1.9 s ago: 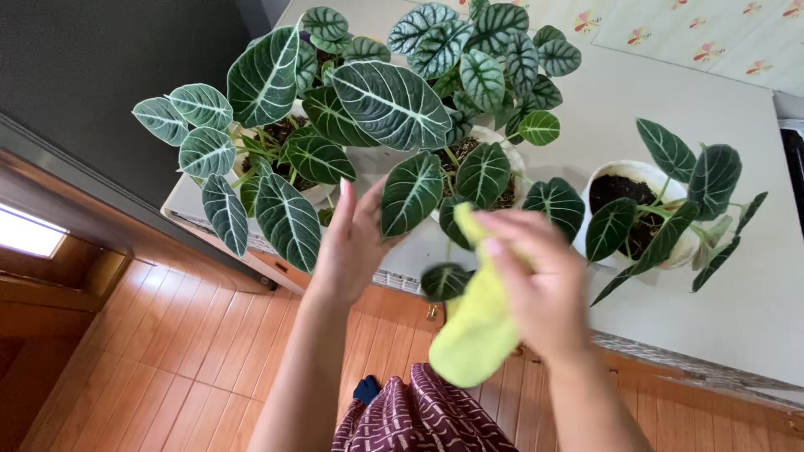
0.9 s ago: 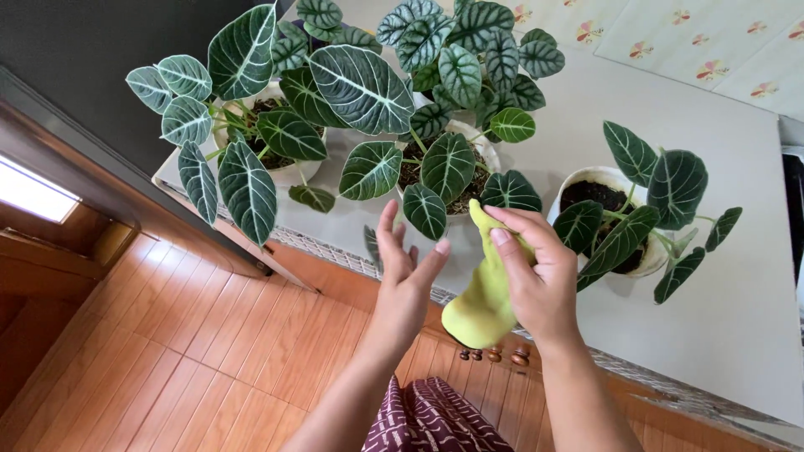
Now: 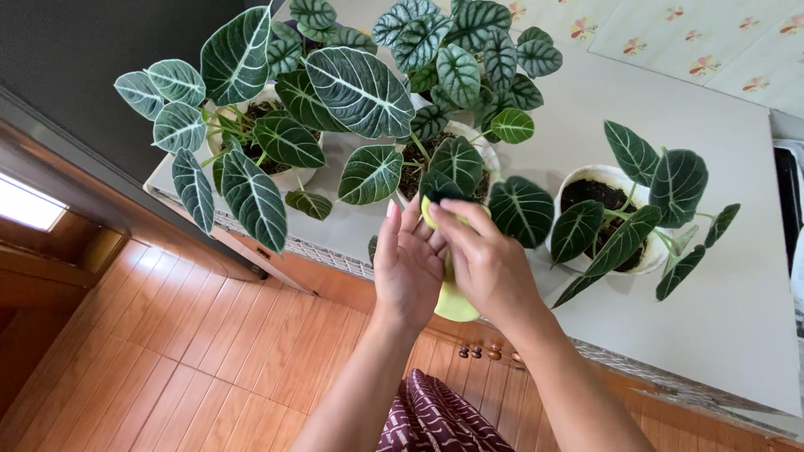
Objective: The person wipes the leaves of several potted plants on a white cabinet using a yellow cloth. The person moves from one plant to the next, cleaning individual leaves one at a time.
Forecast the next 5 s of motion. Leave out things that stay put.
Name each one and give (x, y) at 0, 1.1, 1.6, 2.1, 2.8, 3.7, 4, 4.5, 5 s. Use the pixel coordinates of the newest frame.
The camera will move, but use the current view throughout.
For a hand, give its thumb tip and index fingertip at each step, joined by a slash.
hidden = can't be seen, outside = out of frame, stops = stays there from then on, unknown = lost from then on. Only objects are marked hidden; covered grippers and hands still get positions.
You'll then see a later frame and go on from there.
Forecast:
yellow cloth: (452, 291) (452, 284) (447, 284) (453, 294) (440, 292) (466, 302) (464, 239) (478, 229) (452, 208)
left hand: (389, 210)/(430, 188) (377, 198)/(427, 184) (375, 206)/(425, 193) (375, 201)/(426, 185) (378, 199)/(423, 184) (457, 248)/(431, 205) (441, 174)/(431, 135) (455, 136)/(446, 126) (433, 121)/(454, 132)
right hand: (445, 234)/(431, 214) (439, 196)/(423, 184) (437, 195)/(418, 186) (442, 202)/(423, 185) (430, 209)/(417, 186) (467, 221)/(448, 208) (502, 171)/(494, 149) (491, 164)/(512, 135) (465, 144)/(458, 119)

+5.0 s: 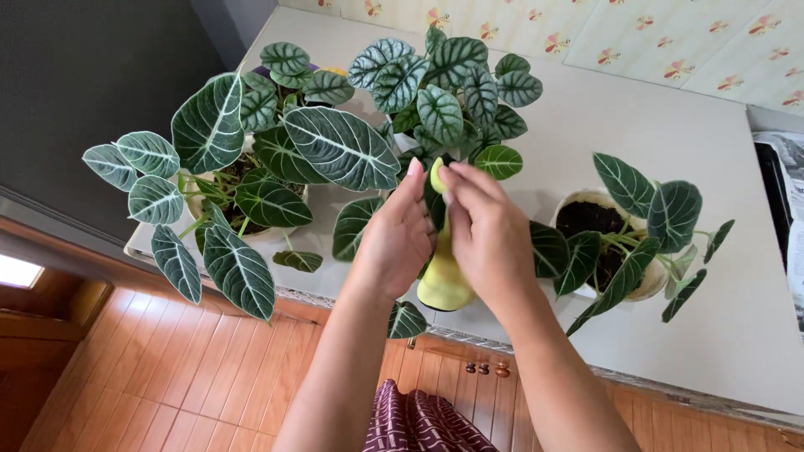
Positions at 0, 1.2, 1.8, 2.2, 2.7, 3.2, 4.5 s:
yellow cloth: (443, 264) (436, 296) (438, 329) (359, 322) (371, 337) (396, 349) (618, 333)
small dark-leaved plant in white pot: (619, 245) (619, 245) (619, 245) (619, 245) (619, 245) (619, 245) (598, 212)
left hand: (414, 173)/(437, 174) (420, 169)/(440, 162) (334, 207)/(347, 184) (359, 230)/(352, 219) (312, 209)/(368, 203) (345, 219)/(366, 199) (583, 214)/(547, 213)
right hand: (449, 196)/(440, 172) (444, 190)/(434, 165) (459, 237)/(449, 203) (361, 228)/(344, 204) (362, 275)/(339, 261) (405, 293)/(376, 275) (640, 247)/(625, 241)

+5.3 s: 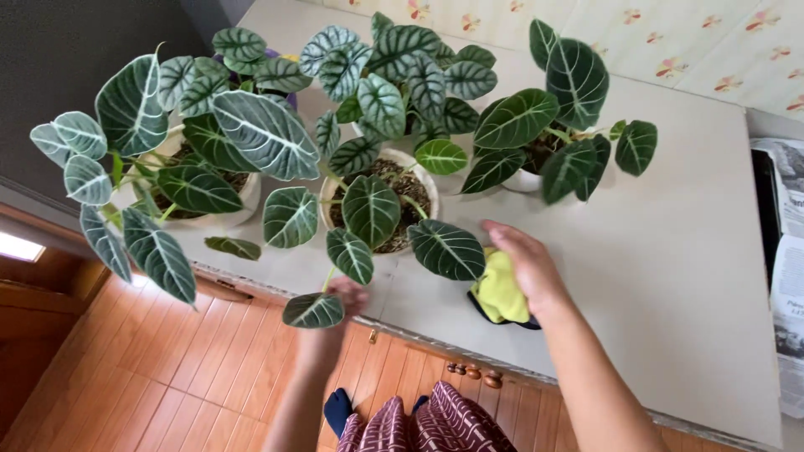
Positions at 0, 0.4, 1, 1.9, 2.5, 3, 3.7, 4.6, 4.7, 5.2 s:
yellow cloth: (500, 289) (446, 310) (559, 380) (393, 291) (361, 207) (345, 242) (331, 338) (204, 309) (222, 291) (246, 312)
large-leaved dark plant in white pot: (377, 201) (377, 204) (521, 237) stops
silver-leaved plant in white pot: (393, 90) (393, 90) (393, 90) (393, 90) (376, 89) (353, 136) (336, 202) stops
left hand: (345, 289)/(353, 289) (281, 216)/(316, 202) (446, 229)/(457, 220) (292, 148)/(312, 144) (285, 122)/(287, 121) (282, 175)/(295, 152) (280, 270)/(272, 244) (255, 285)/(266, 257) (255, 286)/(267, 257) (249, 281)/(270, 252)
right hand: (492, 234)/(483, 224) (428, 232)/(434, 199) (618, 291)/(623, 256) (411, 215)/(412, 191) (376, 125)/(385, 136) (369, 182)/(381, 184) (338, 295)/(352, 286) (226, 278)/(201, 255) (234, 284)/(227, 253) (258, 256)/(245, 238)

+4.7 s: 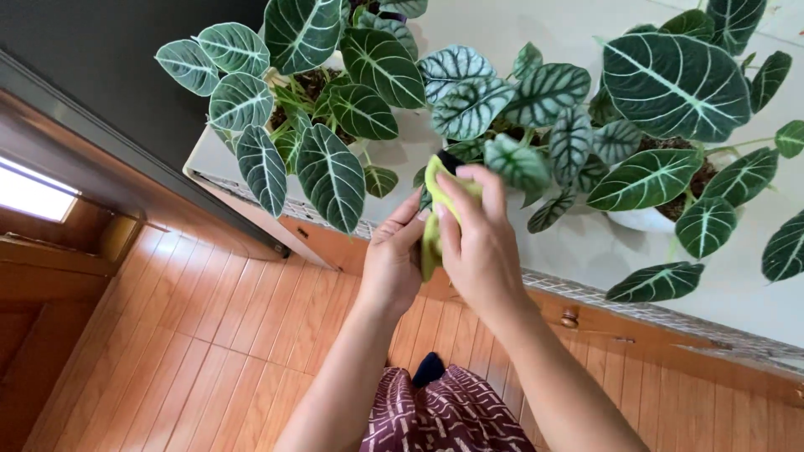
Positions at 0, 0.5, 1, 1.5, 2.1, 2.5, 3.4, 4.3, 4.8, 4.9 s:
yellow cloth: (435, 216) (443, 240) (435, 257) (444, 264) (559, 311) (497, 245) (487, 277) (493, 299) (596, 279) (591, 289)
left hand: (427, 219)/(430, 192) (426, 213)/(436, 186) (390, 194)/(439, 180) (403, 195)/(451, 176) (485, 238)/(469, 194) (478, 219)/(484, 190) (440, 212)/(478, 195) (482, 212)/(466, 155) (558, 251)/(520, 198) (565, 233)/(543, 206)
right hand: (446, 208)/(441, 176) (455, 184)/(441, 165) (446, 176)/(435, 160) (458, 195)/(446, 169) (580, 256)/(574, 237) (505, 225)/(490, 191) (499, 204)/(486, 184) (519, 266)/(508, 240) (623, 250)/(627, 229) (618, 241)/(620, 222)

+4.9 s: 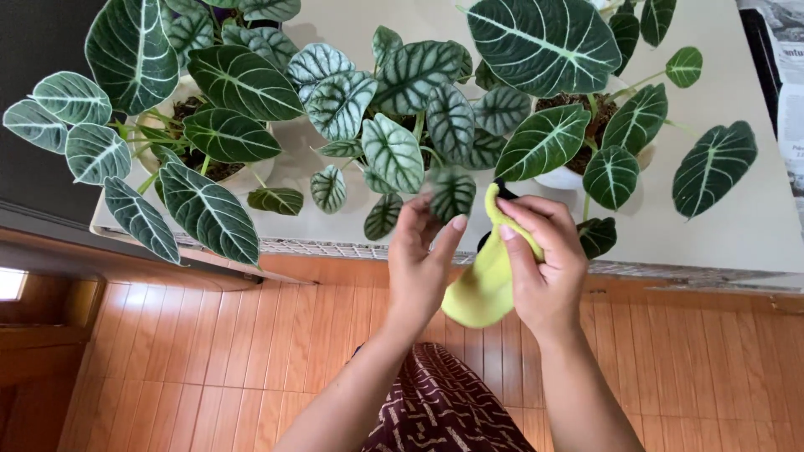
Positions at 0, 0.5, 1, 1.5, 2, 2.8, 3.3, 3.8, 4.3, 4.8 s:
yellow cloth: (487, 276) (460, 245) (470, 253) (485, 279) (380, 234) (373, 257) (428, 284) (437, 255) (435, 256) (431, 258)
left hand: (461, 220)/(437, 195) (419, 199)/(434, 167) (406, 208)/(441, 175) (369, 188)/(370, 161) (356, 169)/(366, 144) (274, 147)/(310, 109) (251, 124)/(277, 117) (323, 156)/(357, 145) (353, 172)/(350, 143) (371, 203)/(355, 174)
right hand: (506, 221)/(501, 201) (464, 199)/(442, 169) (470, 190)/(445, 170) (501, 219)/(482, 196) (377, 145)/(349, 112) (396, 230)/(372, 214) (426, 246)/(430, 212) (432, 195)/(440, 184) (432, 205)/(437, 192) (441, 206)/(436, 200)

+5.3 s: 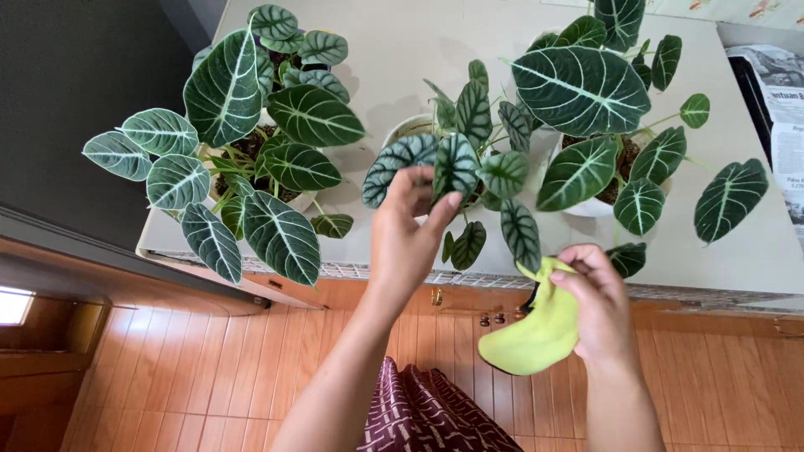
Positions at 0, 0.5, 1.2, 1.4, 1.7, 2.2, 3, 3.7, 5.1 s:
yellow cloth: (538, 329) (457, 231) (429, 249) (428, 279) (431, 263) (390, 339) (376, 267) (406, 267) (464, 292)
left hand: (453, 200)/(433, 176) (431, 199)/(439, 160) (385, 186)/(430, 168) (389, 190)/(432, 169) (392, 193)/(428, 166) (368, 185)/(362, 149) (348, 160)/(383, 138) (358, 162)/(405, 149) (436, 258)/(446, 228)
right hand: (551, 272)/(559, 257) (466, 154)/(455, 128) (442, 215)/(419, 201) (448, 221)/(424, 208) (444, 234)/(424, 220) (380, 266)/(356, 249) (382, 228)/(361, 209) (422, 162)/(409, 146) (472, 250)/(453, 226)

